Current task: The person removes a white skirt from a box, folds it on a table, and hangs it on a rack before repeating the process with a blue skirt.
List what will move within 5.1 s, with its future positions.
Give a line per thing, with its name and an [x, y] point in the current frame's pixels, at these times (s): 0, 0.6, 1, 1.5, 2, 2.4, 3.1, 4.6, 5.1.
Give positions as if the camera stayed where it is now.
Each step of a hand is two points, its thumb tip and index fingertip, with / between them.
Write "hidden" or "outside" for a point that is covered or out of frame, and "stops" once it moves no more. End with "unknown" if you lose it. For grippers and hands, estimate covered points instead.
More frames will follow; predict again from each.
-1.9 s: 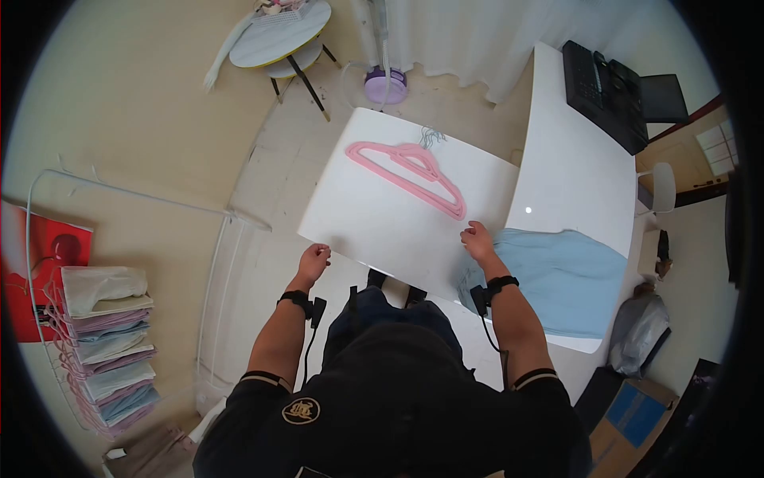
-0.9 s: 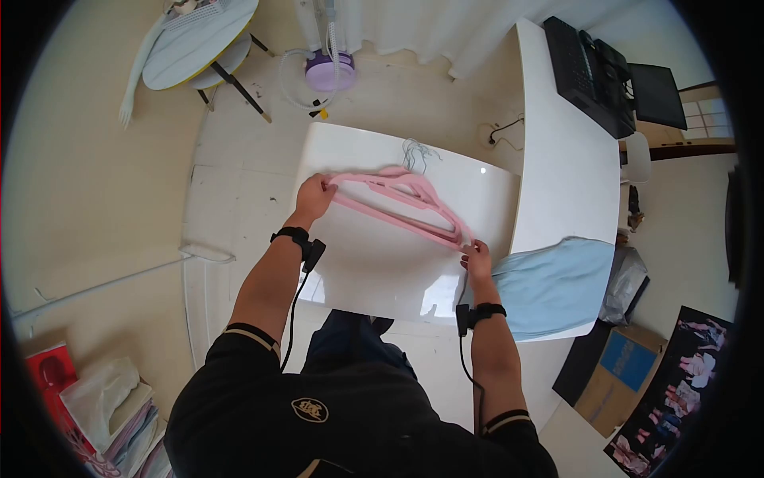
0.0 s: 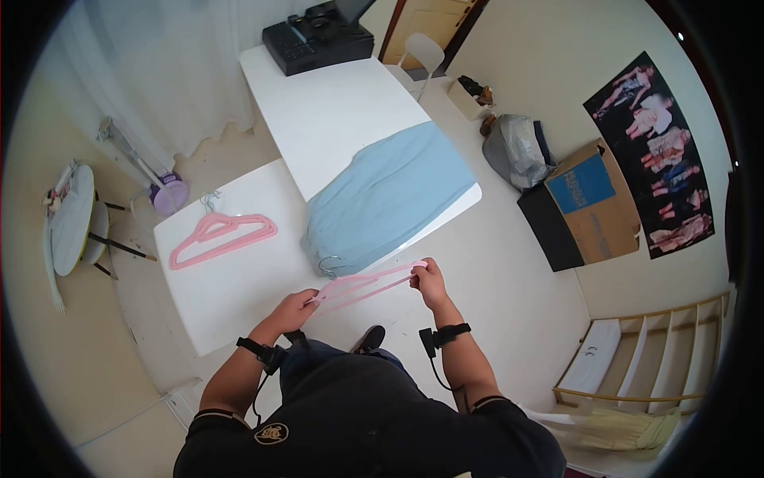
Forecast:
pink clothes hanger: [364, 284] [486, 275] [483, 199] [411, 169] [404, 168] [411, 171] [403, 164] [415, 162] [416, 162]
left hand: [317, 304]/[317, 302] [463, 290]/[452, 293] [477, 232]/[476, 234] [420, 186]/[420, 190] [419, 185]/[418, 190] [427, 185]/[427, 190] [419, 177]/[418, 185] [430, 173]/[415, 170] [426, 182]/[410, 173]
right hand: [416, 265]/[417, 266] [494, 270]/[495, 267] [460, 225]/[460, 216] [427, 201]/[418, 190] [451, 178]/[442, 178] [467, 187]/[465, 195] [460, 192]/[454, 191] [424, 169]/[417, 177] [419, 171]/[411, 171]

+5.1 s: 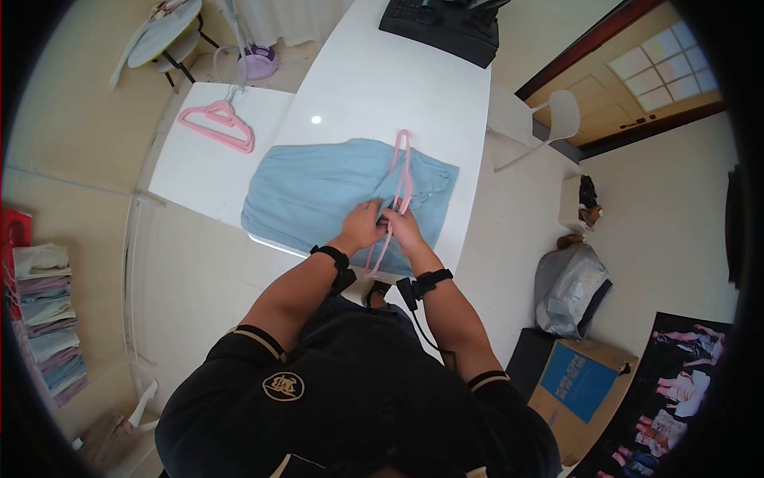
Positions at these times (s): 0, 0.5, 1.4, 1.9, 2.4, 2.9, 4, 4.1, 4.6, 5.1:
pink clothes hanger: [399, 197] [399, 193] [395, 199] [354, 164] [210, 247] [142, 387] [97, 398] [94, 390] [69, 327] [48, 292]
light blue skirt: [346, 195] [342, 194] [321, 196] [307, 191] [236, 216] [228, 346] [147, 371] [145, 370] [127, 334] [97, 298]
left hand: [384, 224]/[380, 201] [367, 187]/[367, 182] [247, 223]/[245, 217] [247, 222]/[238, 213] [274, 343]/[268, 315] [179, 452]/[196, 444] [137, 457]/[144, 452] [130, 447]/[137, 443] [87, 386]/[94, 379] [60, 345]/[65, 339]
right hand: [387, 207]/[387, 201] [409, 185]/[413, 181] [404, 194]/[404, 195] [390, 151]/[379, 142] [234, 226]/[227, 151] [191, 286]/[178, 250] [97, 322]/[92, 304] [90, 315]/[86, 299] [85, 276]/[84, 269] [66, 248]/[65, 235]

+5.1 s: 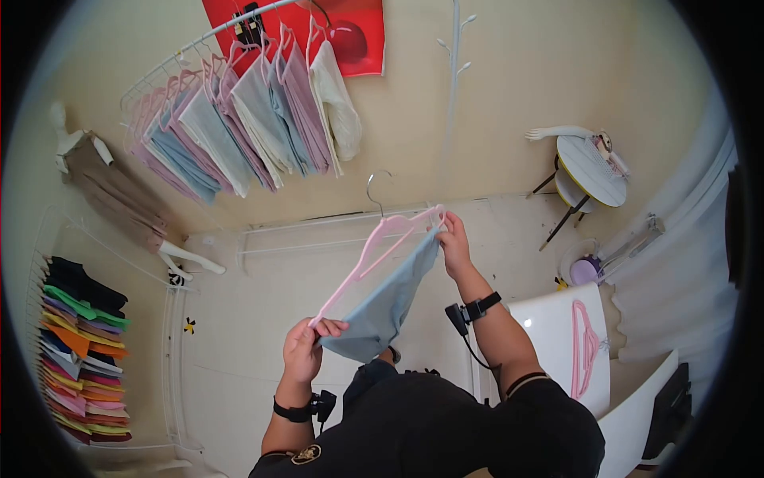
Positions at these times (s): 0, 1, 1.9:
pink clothes hanger: [382, 245] [351, 62] [348, 20]
light blue skirt: [382, 311] [366, 138] [346, 102]
left hand: [305, 326]/[327, 335] [337, 92]/[346, 103] [338, 56]/[328, 55]
right hand: [439, 234]/[445, 214] [372, 71]/[371, 65] [367, 110]/[365, 102]

